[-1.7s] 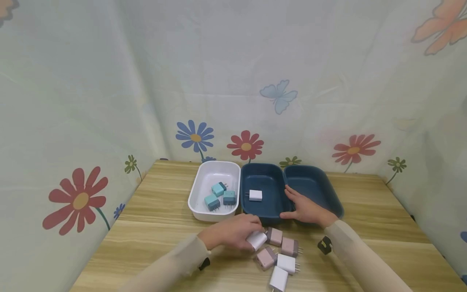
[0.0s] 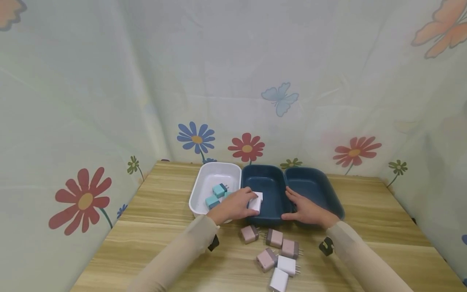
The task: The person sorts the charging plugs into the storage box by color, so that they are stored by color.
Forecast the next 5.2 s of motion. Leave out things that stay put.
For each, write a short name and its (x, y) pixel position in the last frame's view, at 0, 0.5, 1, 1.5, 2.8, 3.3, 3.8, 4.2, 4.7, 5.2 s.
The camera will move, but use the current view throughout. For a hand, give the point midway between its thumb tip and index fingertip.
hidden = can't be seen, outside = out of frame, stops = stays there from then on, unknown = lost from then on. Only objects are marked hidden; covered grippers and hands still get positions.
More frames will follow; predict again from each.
white charging plug: (279, 281) (279, 281) (279, 281) (279, 281) (279, 281) (279, 281) (279, 280) (277, 280) (277, 279) (276, 259)
left hand: (254, 204) (253, 203) (252, 203) (251, 203) (273, 268) (273, 275) (271, 276) (270, 277) (271, 276) (271, 257)

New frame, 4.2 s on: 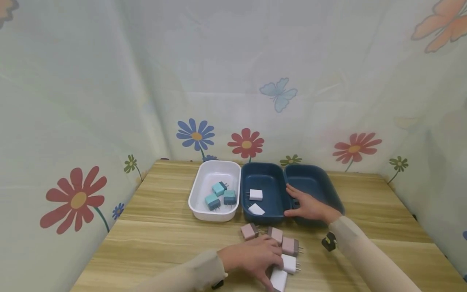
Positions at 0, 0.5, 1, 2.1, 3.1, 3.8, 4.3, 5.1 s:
white charging plug: (279, 279) (278, 278) (278, 258) (264, 197) (268, 193) stops
left hand: (272, 276) (273, 275) (272, 256) (260, 197) (264, 194) (265, 192) (259, 188) (268, 225)

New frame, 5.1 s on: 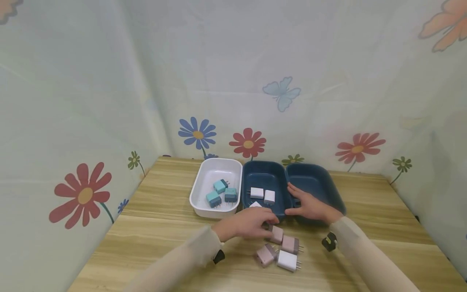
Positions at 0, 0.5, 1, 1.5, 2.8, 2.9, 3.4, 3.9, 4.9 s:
white charging plug: (287, 260) (287, 260) (287, 260) (288, 261) (281, 243) (279, 240) (268, 220) (262, 204) (270, 203)
left hand: (271, 228) (276, 254) (279, 258) (280, 259) (275, 241) (273, 237) (263, 218) (257, 202) (265, 202)

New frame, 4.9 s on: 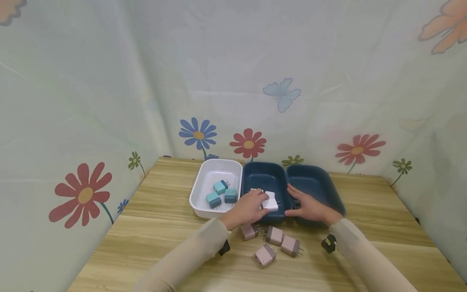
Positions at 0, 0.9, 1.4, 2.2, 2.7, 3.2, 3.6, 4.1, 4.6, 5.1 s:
pink charging plug: (249, 232) (249, 232) (249, 232) (249, 232) (249, 232) (250, 231) (250, 231) (251, 231) (250, 233) (258, 230)
left hand: (264, 203) (267, 203) (262, 203) (255, 219) (250, 226) (248, 228) (248, 228) (248, 229) (248, 230) (257, 228)

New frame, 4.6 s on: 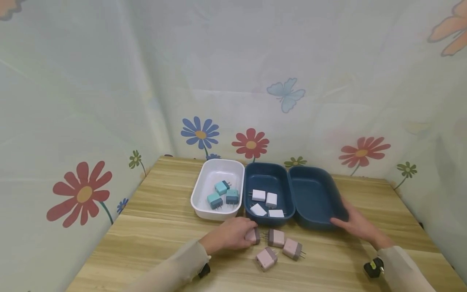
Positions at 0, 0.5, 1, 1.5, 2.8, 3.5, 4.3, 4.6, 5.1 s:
pink charging plug: (252, 236) (261, 233) (283, 219) (300, 207) (305, 197) (304, 202) stops
left hand: (250, 232) (259, 230) (280, 216) (296, 205) (301, 196) (290, 192) (280, 215) (278, 231) (267, 255)

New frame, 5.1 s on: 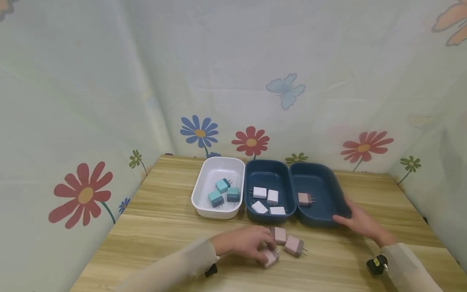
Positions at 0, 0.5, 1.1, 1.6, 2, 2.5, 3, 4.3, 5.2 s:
pink charging plug: (269, 257) (269, 257) (268, 258) (269, 251) (276, 241) (287, 228) (298, 221) (312, 207) (311, 212)
left hand: (266, 251) (265, 255) (264, 256) (266, 250) (272, 239) (285, 226) (295, 220) (309, 204) (306, 206)

